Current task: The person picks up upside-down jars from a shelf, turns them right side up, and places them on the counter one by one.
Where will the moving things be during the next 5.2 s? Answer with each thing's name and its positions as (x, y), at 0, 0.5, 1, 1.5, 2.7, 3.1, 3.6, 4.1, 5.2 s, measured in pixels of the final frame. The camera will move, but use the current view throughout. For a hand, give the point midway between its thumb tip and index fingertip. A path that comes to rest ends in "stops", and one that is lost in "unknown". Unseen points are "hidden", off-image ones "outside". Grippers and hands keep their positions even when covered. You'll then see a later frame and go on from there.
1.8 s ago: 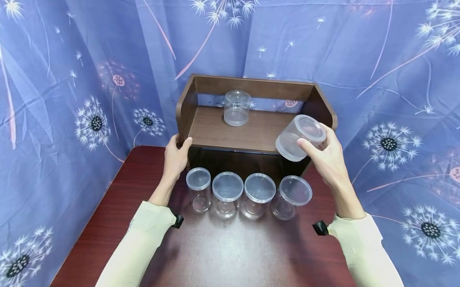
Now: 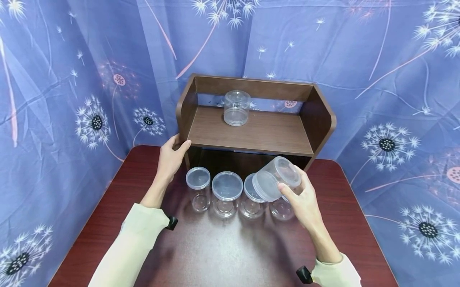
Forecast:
frosted plastic jar with lid: (276, 179) (269, 181) (264, 182) (257, 187) (241, 191) (233, 189) (222, 189) (209, 188) (193, 193)
left hand: (188, 137) (188, 148) (224, 173) (242, 192) (233, 194) (225, 191) (214, 189) (202, 189) (185, 191)
right hand: (287, 174) (280, 177) (274, 179) (268, 184) (274, 182) (296, 170) (320, 159) (324, 149) (315, 147)

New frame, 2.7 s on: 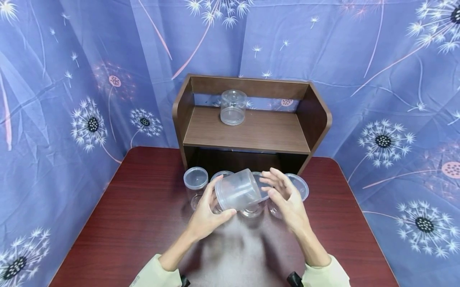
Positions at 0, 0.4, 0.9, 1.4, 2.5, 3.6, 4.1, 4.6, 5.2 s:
frosted plastic jar with lid: (238, 191) (230, 188) (220, 188) (206, 187) (190, 193) (204, 217) (206, 220) stops
left hand: (231, 193) (223, 191) (211, 189) (199, 189) (182, 192) (203, 213) (207, 216) stops
right hand: (271, 180) (293, 168) (317, 157) (321, 147) (311, 145) stops

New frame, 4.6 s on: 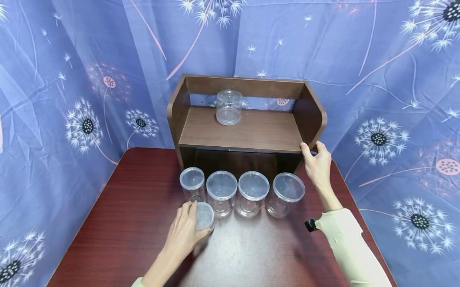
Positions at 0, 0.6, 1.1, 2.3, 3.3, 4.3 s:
left hand: (204, 216) (206, 216) (207, 217) (205, 212) (207, 146) (215, 105)

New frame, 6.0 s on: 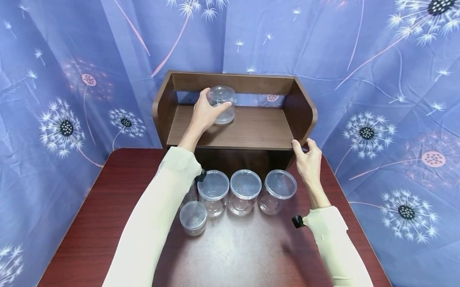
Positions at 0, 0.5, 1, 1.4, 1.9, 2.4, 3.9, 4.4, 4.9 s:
clear plastic jar with lid: (222, 104) (218, 110) (215, 115) (209, 124) (205, 137) (207, 153) (229, 171) (237, 177) (243, 184)
left hand: (221, 95) (217, 99) (211, 106) (205, 113) (198, 129) (201, 144) (220, 164) (227, 170) (233, 176)
right hand: (298, 142) (298, 142) (298, 142) (298, 142) (298, 142) (297, 141) (298, 161) (276, 180) (261, 193)

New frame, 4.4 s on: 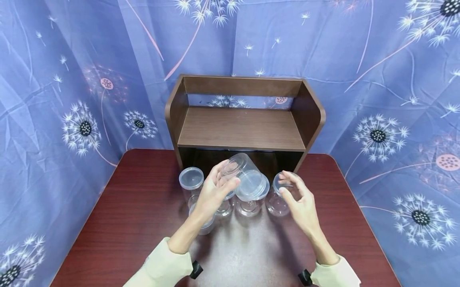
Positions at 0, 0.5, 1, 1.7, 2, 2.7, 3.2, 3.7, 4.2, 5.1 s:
clear plastic jar with lid: (245, 176) (251, 184) (256, 188) (262, 189) (267, 189) (284, 186) (303, 182) (318, 178) (332, 173) (315, 184)
left hand: (235, 170) (242, 176) (246, 182) (241, 181) (230, 175) (198, 159) (178, 151) (170, 143) (173, 139) (180, 136)
right hand: (284, 181) (269, 193) (265, 197) (271, 196) (278, 196) (296, 190) (316, 186) (335, 181) (351, 175) (329, 182)

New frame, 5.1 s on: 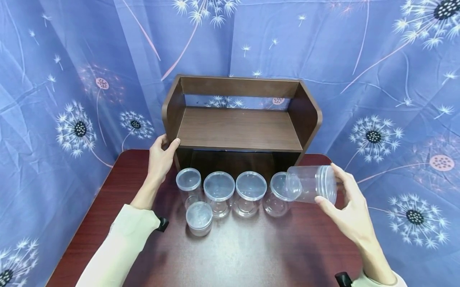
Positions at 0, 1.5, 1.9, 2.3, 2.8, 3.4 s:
clear plastic jar with lid: (312, 184) (271, 221) (269, 222) (267, 221) stops
right hand: (326, 183) (274, 217) (272, 217) (270, 217) stops

